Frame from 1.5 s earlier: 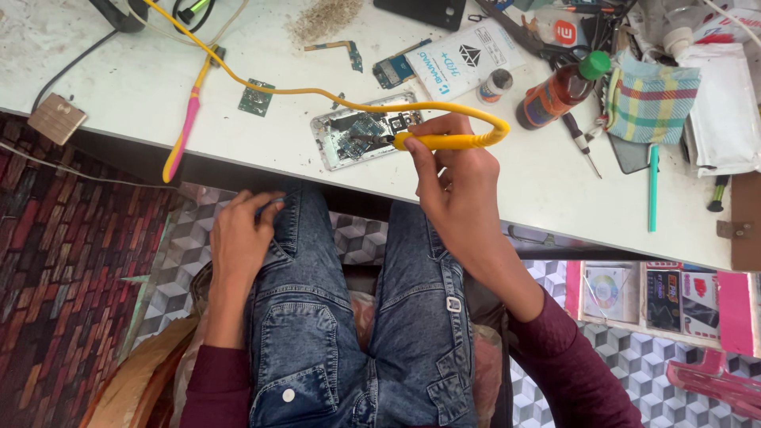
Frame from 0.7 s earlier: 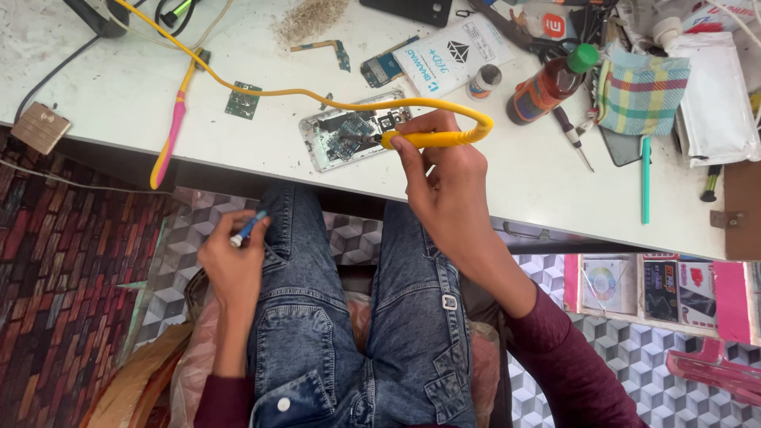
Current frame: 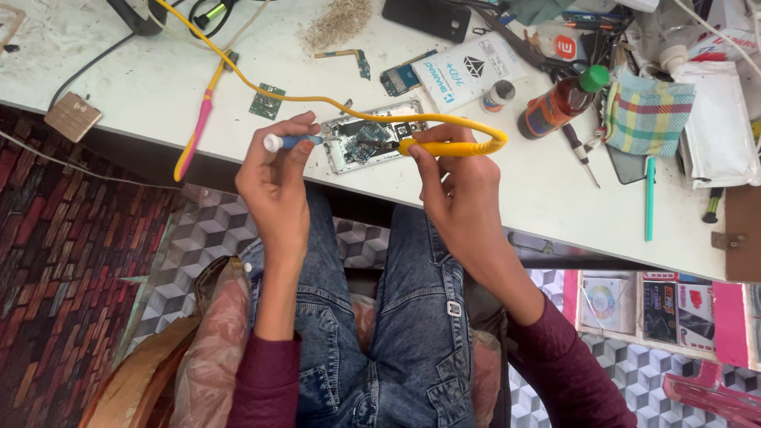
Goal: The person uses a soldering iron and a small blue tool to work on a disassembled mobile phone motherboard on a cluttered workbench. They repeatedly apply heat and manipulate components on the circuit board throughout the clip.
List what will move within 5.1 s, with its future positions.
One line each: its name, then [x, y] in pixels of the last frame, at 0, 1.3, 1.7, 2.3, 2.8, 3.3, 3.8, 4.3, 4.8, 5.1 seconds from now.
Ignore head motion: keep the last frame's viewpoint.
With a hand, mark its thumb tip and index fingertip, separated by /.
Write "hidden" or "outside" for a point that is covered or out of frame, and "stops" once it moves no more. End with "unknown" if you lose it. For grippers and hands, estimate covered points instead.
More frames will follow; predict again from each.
yellow soldering iron: [446, 149] [446, 146] [447, 146] [444, 145] [453, 142] [622, 97] [581, 97] [589, 106] [458, 139] [452, 138]
small blue screwdriver with white cap: [297, 140] [307, 143] [306, 144] [301, 147] [292, 147] [290, 144] [294, 144] [292, 145] [285, 160] [281, 168]
left hand: [309, 136]/[305, 130] [305, 138]/[318, 136] [308, 141]/[317, 136] [306, 140]/[314, 143] [299, 143]/[300, 140] [295, 140]/[296, 137] [300, 142]/[300, 138] [297, 140]/[297, 140] [288, 159]/[288, 155] [280, 165]/[282, 159]
right hand: [415, 148]/[420, 139] [416, 147]/[426, 139] [417, 147]/[427, 140] [412, 147]/[417, 135] [425, 143]/[422, 130] [585, 85]/[588, 83] [562, 94]/[561, 95] [546, 99]/[549, 90] [435, 135]/[435, 127] [431, 136]/[431, 127]

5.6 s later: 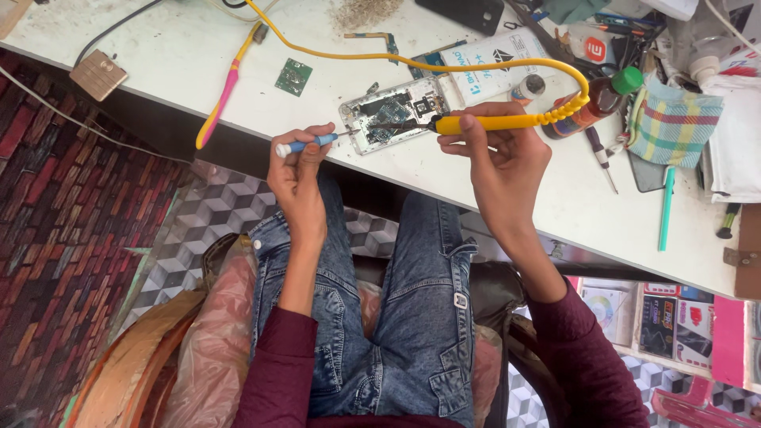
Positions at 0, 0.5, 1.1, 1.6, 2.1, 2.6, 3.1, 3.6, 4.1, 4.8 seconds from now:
yellow soldering iron: [490, 122] [478, 124] [475, 125] [477, 126] [478, 126] [476, 125] [473, 127] [474, 128] [471, 130] [468, 132]
small blue screwdriver with white cap: [310, 143] [310, 145] [346, 152] [343, 152] [338, 151] [339, 153] [363, 155] [344, 152] [339, 149] [376, 149]
left hand: [313, 139]/[313, 137] [314, 141]/[314, 139] [351, 150]/[354, 148] [350, 149]/[352, 149] [346, 148]/[346, 144] [346, 148]/[347, 146] [363, 147]/[376, 149] [348, 145]/[357, 146] [345, 142]/[354, 144] [372, 152]/[360, 142]
right hand: [468, 119]/[467, 111] [457, 125]/[457, 117] [449, 128]/[450, 120] [450, 128]/[451, 120] [450, 128]/[454, 121] [450, 127]/[454, 119] [447, 129]/[452, 121] [448, 131]/[452, 123] [446, 132]/[451, 122] [441, 137]/[446, 124]

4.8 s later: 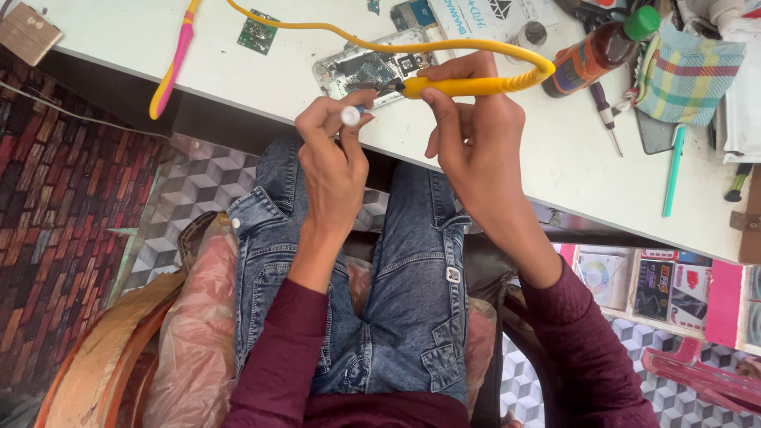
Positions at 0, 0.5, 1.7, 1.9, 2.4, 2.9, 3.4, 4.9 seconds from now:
small blue screwdriver with white cap: [357, 112] [354, 90] [346, 80] [347, 81] [345, 81] [353, 85] [354, 95] [346, 97]
left hand: [353, 115]/[338, 103] [358, 101]/[346, 89] [324, 96]/[336, 63] [324, 98]/[336, 62] [305, 114]/[331, 69] [317, 116]/[346, 70] [343, 112]/[352, 92] [340, 112]/[340, 101]

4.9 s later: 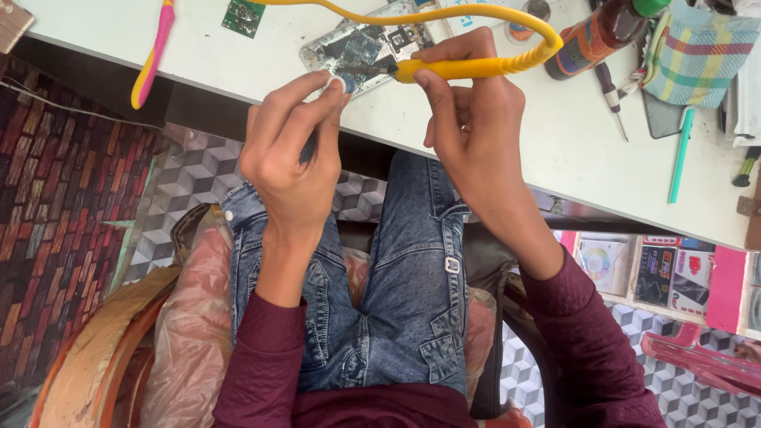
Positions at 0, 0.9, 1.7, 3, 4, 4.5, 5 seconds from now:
yellow soldering iron: [457, 69] [459, 69] [467, 68] [501, 51] [519, 43] [499, 58] [494, 56]
small blue screwdriver with white cap: [345, 83] [324, 78] [246, 113] [295, 89] [312, 79] [290, 79] [301, 88]
left hand: [339, 100]/[339, 88] [305, 89]/[301, 80] [207, 77]/[204, 42] [308, 92]/[284, 73] [322, 81]/[296, 76] [299, 81]/[258, 81] [302, 87]/[275, 83]
right hand: [423, 73]/[432, 57] [425, 74]/[432, 60] [434, 69]/[441, 60] [470, 47]/[474, 47] [488, 30]/[493, 31] [466, 52]/[468, 49] [467, 51]/[468, 46]

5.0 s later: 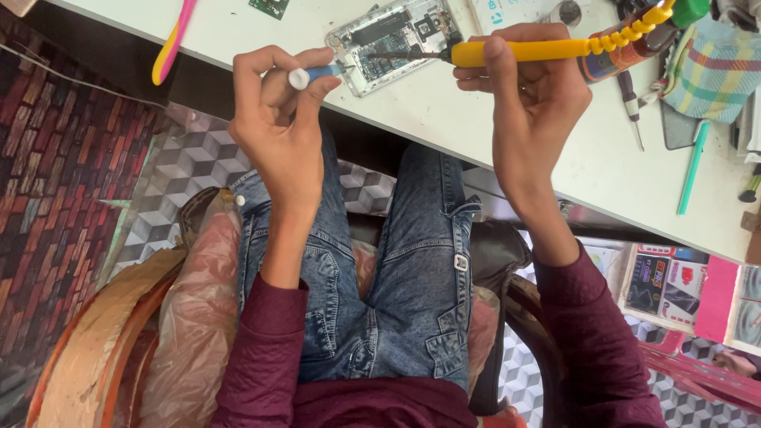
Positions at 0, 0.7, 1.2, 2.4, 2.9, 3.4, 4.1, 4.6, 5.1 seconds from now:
yellow soldering iron: [526, 51] [692, 4] [689, 6] [564, 31] [551, 34] [546, 32] [508, 12] [520, 7] [536, 14]
small blue screwdriver with white cap: [321, 73] [356, 65] [364, 62] [357, 71] [348, 71] [347, 73] [375, 76] [363, 85] [350, 78]
opened white phone chassis: [395, 43] [399, 43] [398, 43] [382, 37] [382, 37] [382, 37] [385, 28] [405, 47] [402, 40]
blue-green phone motherboard: [384, 55] [390, 54] [393, 52] [382, 49] [382, 49] [382, 49] [387, 39] [406, 59] [400, 49]
left hand: [322, 71]/[295, 65] [356, 64]/[350, 26] [367, 58]/[368, 26] [363, 66]/[369, 55] [350, 64]/[364, 61] [350, 63]/[364, 62] [375, 73]/[384, 66] [363, 70]/[377, 70] [356, 65]/[370, 65]
right hand: [499, 44]/[498, 40] [719, 16]/[688, 25] [674, 25]/[683, 6] [544, 18]/[544, 20] [527, 25]/[529, 19] [520, 31]/[526, 27] [471, 18]/[482, 4] [487, 17]/[494, 4] [501, 21]/[504, 14]

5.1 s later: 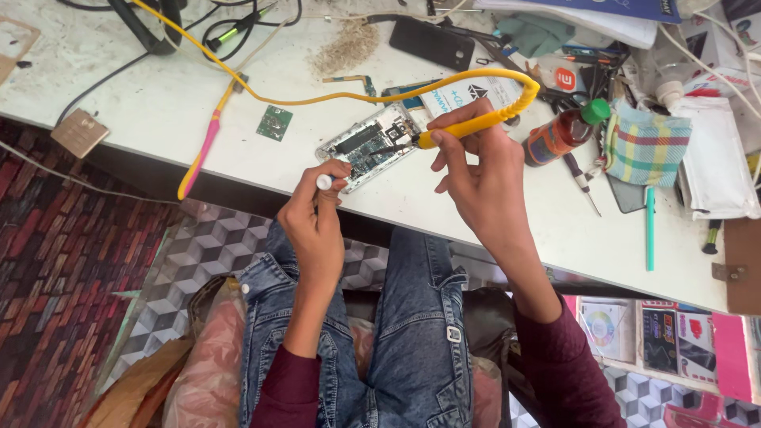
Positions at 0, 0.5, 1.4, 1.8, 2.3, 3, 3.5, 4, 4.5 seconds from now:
yellow soldering iron: [464, 128] [466, 145] [462, 152] [465, 151] [465, 151] [462, 152] [462, 152] [458, 156] [456, 155]
left hand: [332, 172]/[345, 170] [333, 173]/[344, 168] [334, 179]/[347, 174] [334, 180]/[346, 175] [331, 182]/[346, 176] stops
right hand: [438, 135]/[441, 129] [442, 151]/[439, 141] [439, 160]/[437, 146] [441, 155]/[441, 142] [441, 157]/[441, 143] [438, 160]/[436, 143] [436, 161]/[437, 144] [435, 163]/[438, 145] [432, 163]/[432, 150]

